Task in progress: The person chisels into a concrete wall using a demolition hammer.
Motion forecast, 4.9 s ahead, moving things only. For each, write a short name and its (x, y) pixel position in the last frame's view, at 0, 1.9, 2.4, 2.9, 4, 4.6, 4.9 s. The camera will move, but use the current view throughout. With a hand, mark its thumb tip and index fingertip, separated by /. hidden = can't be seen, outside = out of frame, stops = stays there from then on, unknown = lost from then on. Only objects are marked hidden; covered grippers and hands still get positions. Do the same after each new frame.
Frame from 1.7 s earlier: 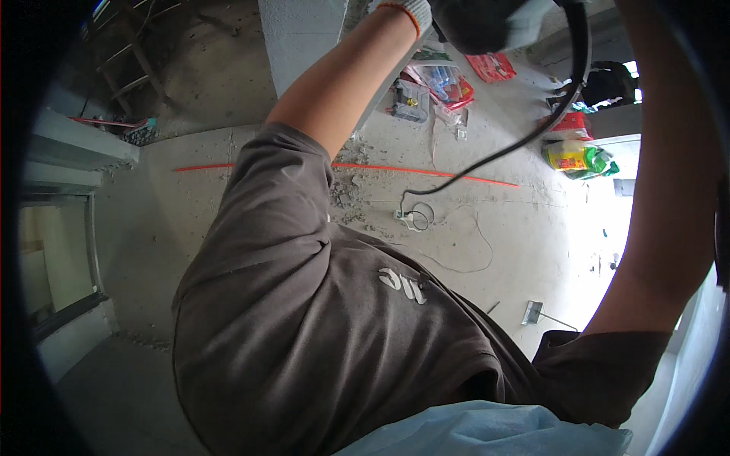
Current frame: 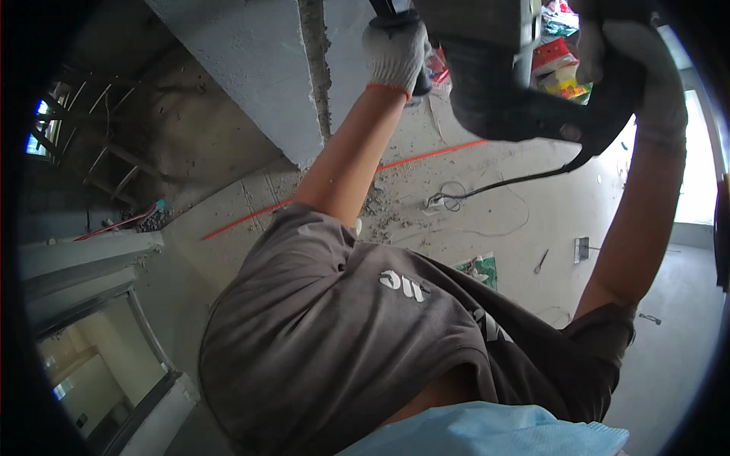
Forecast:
gray and green demolition hammer: (513, 57) (539, 31) (530, 11) (495, 21) (391, 151) (357, 160) (347, 147)
left hand: (414, 19)/(414, 28) outside outside outside (332, 82)/(351, 77) (318, 111)/(321, 97) (302, 106)/(305, 99)

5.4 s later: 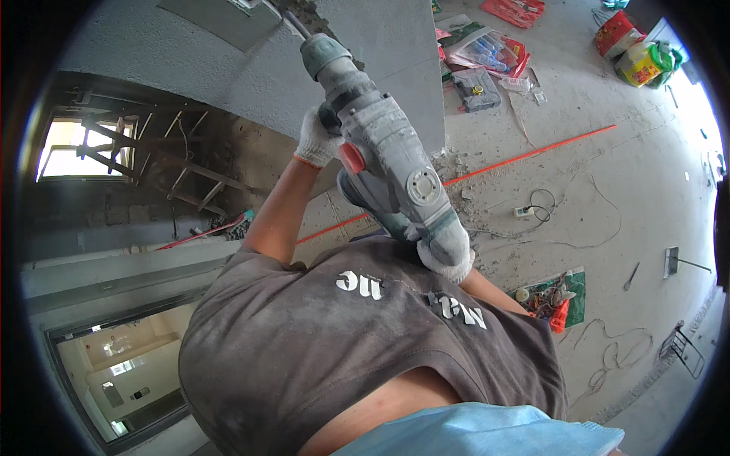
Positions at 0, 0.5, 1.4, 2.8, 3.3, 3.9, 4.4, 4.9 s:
gray and green demolition hammer: (391, 160) (377, 151) (369, 145) (411, 133) (414, 142) (365, 174) (416, 148) (433, 122)
left hand: (326, 108)/(343, 103) (319, 97)/(338, 92) (324, 95)/(331, 91) (340, 97)/(326, 104) (339, 112)/(323, 112) (322, 122)/(307, 112) (353, 95)/(343, 98) (377, 68)/(364, 76)
right hand: (418, 245)/(412, 221) (409, 235)/(408, 218) (402, 226)/(400, 209) (499, 150)/(491, 148) (499, 175)/(490, 174) (422, 249)/(412, 238) (522, 220)/(502, 207) (595, 146)/(564, 115)

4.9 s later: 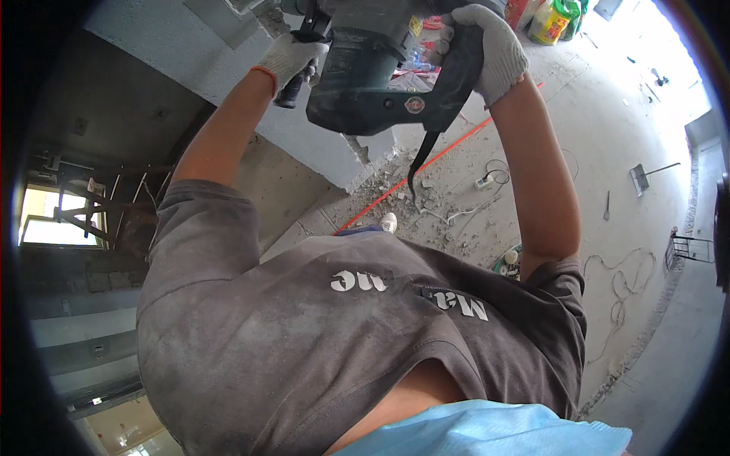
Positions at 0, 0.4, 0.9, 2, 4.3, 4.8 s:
gray and green demolition hammer: (371, 51) (381, 43) (376, 39) (374, 25) (388, 9) (359, 83)
left hand: (326, 42)/(318, 50) (331, 39)/(324, 45) (326, 42)/(322, 33) (316, 32)/(322, 18) outside (352, 80)/(356, 73)
right hand: (460, 6)/(438, 4) outside/(452, 1) outside outside unknown

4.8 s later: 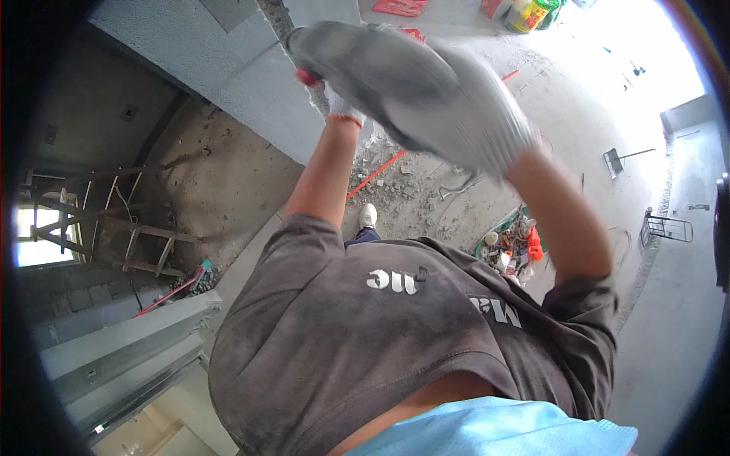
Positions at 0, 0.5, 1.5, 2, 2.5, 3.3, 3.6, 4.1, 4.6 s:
gray and green demolition hammer: (371, 74) (415, 130) (412, 31) (414, 14) (410, 81) (437, 45) (446, 39) (443, 35) (422, 22)
left hand: (350, 70)/(354, 62) (376, 103)/(382, 95) (377, 14)/(381, 15) outside (373, 65)/(371, 64) (385, 39)/(387, 43) (365, 24)/(367, 22) (359, 28)/(362, 22) (336, 29)/(340, 20)
right hand: (388, 107)/(389, 76) (458, 221)/(454, 199) outside outside (424, 58)/(419, 39) outside outside outside outside

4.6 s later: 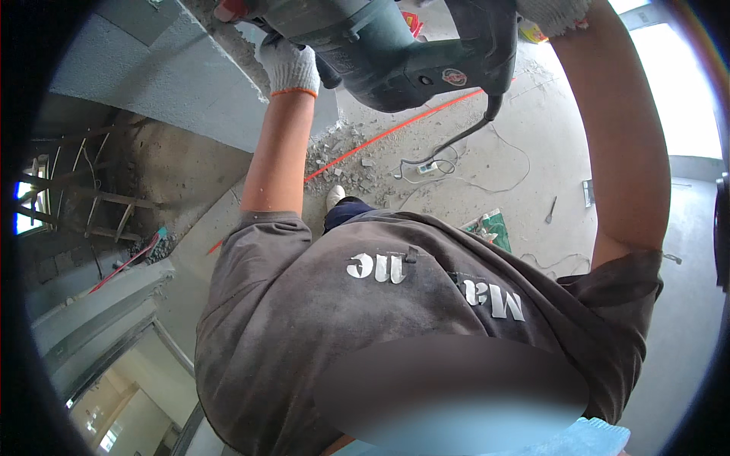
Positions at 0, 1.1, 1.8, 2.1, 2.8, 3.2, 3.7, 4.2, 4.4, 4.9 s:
gray and green demolition hammer: (365, 34) (325, 32) (349, 116) (344, 118) (349, 101) (357, 92) (344, 45) (328, 55) (310, 80) (340, 56)
left hand: (277, 27)/(285, 14) (256, 13)/outside (295, 106)/(307, 97) (298, 110)/(304, 101) (323, 111)/(324, 103) (332, 109)/(333, 101) (333, 63)/(333, 53) (322, 56)/(331, 43) (305, 73)/(313, 61) (316, 59)/(318, 61)
right hand: outside outside (396, 181)/(393, 152) (377, 166)/(373, 158) (324, 68)/(319, 62) (387, 106)/(369, 79) (259, 8)/(311, 8) (144, 88)/(177, 62) (148, 109)/(182, 89) outside

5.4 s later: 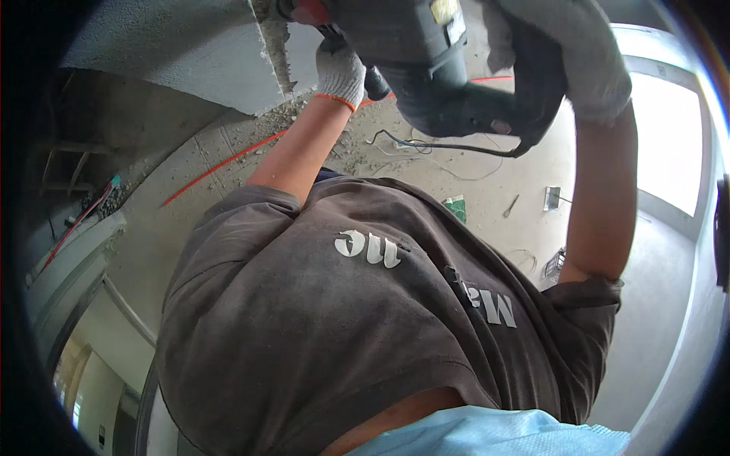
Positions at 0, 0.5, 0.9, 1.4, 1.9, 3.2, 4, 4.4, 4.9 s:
gray and green demolition hammer: (422, 51) (428, 105) (425, 65) (404, 57) (424, 48) (388, 53) (369, 66) (366, 64) (355, 64)
left hand: (344, 38)/(350, 34) (319, 76)/(335, 61) (343, 56)/(347, 41) (342, 47)/(343, 32) (366, 54)/(359, 39) unknown
right hand: outside (495, 181)/(485, 160) (499, 148)/(484, 141) (485, 136)/(474, 111) (491, 123)/(487, 104) (465, 128)/(451, 90) (442, 139)/(427, 91) (443, 139)/(423, 90) (427, 126)/(407, 79)

